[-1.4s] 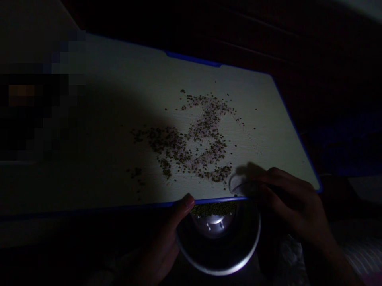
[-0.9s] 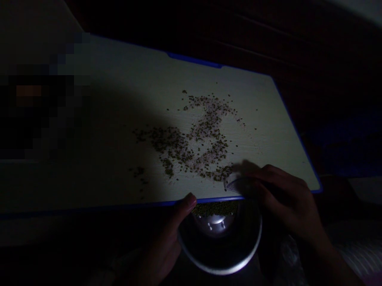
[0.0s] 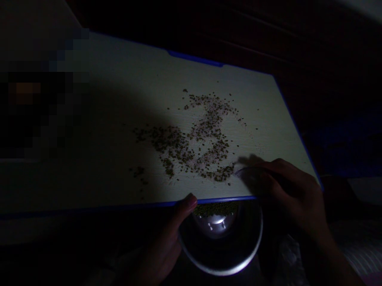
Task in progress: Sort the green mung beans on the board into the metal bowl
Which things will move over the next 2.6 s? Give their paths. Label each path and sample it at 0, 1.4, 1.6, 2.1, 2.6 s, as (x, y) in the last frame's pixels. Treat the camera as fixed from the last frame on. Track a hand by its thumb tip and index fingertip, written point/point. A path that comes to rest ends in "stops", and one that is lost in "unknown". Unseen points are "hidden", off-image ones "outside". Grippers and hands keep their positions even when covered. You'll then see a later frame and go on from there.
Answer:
clear plastic scraper: (247, 173) (236, 194) (236, 191) (246, 158) (242, 170)
right hand: (259, 178)/(253, 171) (252, 196)/(244, 191) (252, 194)/(243, 188) (258, 161)/(253, 154) (258, 175)/(250, 166)

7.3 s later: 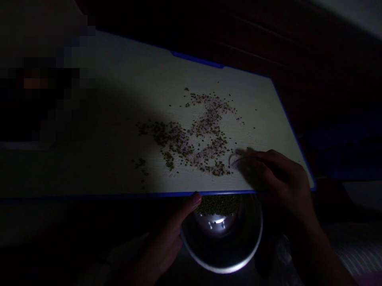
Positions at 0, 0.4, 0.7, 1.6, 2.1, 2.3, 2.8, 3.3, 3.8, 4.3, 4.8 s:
clear plastic scraper: (242, 163) (242, 169) (241, 175) (246, 177) (245, 174) (246, 179) (246, 183) (243, 168) (243, 173) (243, 168) (242, 175)
left hand: (199, 195)/(198, 178) (199, 194)/(196, 178) (199, 193)/(197, 180) (200, 193)/(193, 177) (202, 191)/(198, 181) (201, 192)/(199, 181) (200, 191)/(199, 184) (198, 193)/(200, 187) (200, 192)/(198, 184) (201, 192)/(201, 188) (202, 191)/(199, 185)
right hand: (254, 165)/(248, 159) (254, 170)/(246, 165) (255, 174)/(248, 170) (257, 174)/(250, 173) (255, 173)/(248, 170) (255, 174)/(247, 173) (255, 178)/(248, 178) (256, 170)/(249, 166) (254, 175)/(248, 170) (254, 171)/(248, 165) (253, 177)/(246, 170)

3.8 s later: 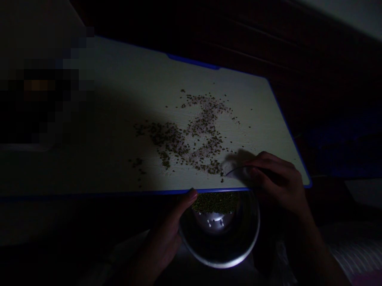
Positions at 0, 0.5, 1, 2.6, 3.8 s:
clear plastic scraper: (238, 172) (237, 167) (236, 173) (230, 188) (217, 151)
left hand: (196, 190)/(196, 183) (197, 190)/(198, 187) (198, 190)/(196, 184) (196, 190)/(195, 186) (184, 197)/(185, 189)
right hand: (248, 173)/(242, 168) (249, 169)/(242, 163) (247, 175)/(240, 168) (244, 187)/(233, 185) (228, 149)/(219, 148)

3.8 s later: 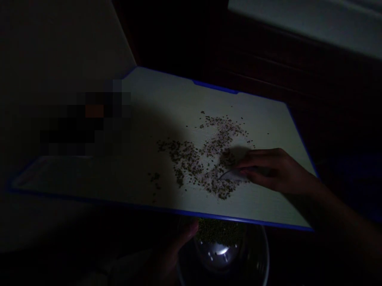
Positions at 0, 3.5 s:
clear plastic scraper: (230, 174) (249, 202)
metal bowl: (223, 255) (230, 252)
left hand: (193, 217)/(194, 207) (205, 213)/(206, 193)
right hand: (243, 174)/(233, 171) (255, 198)/(248, 198)

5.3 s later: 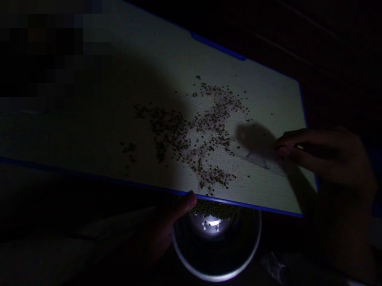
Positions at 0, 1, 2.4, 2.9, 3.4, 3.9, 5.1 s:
clear plastic scraper: (264, 159) (255, 189) (244, 188) (241, 185) (240, 192) (233, 196) (222, 193)
metal bowl: (217, 234) (215, 231) hidden (207, 235) stops
right hand: (273, 150)/(271, 149) (268, 187)/(262, 179) (256, 189)/(249, 180) (255, 185)/(249, 177) (255, 193)/(249, 188) (247, 197)/(239, 192) (240, 193)/(232, 189)

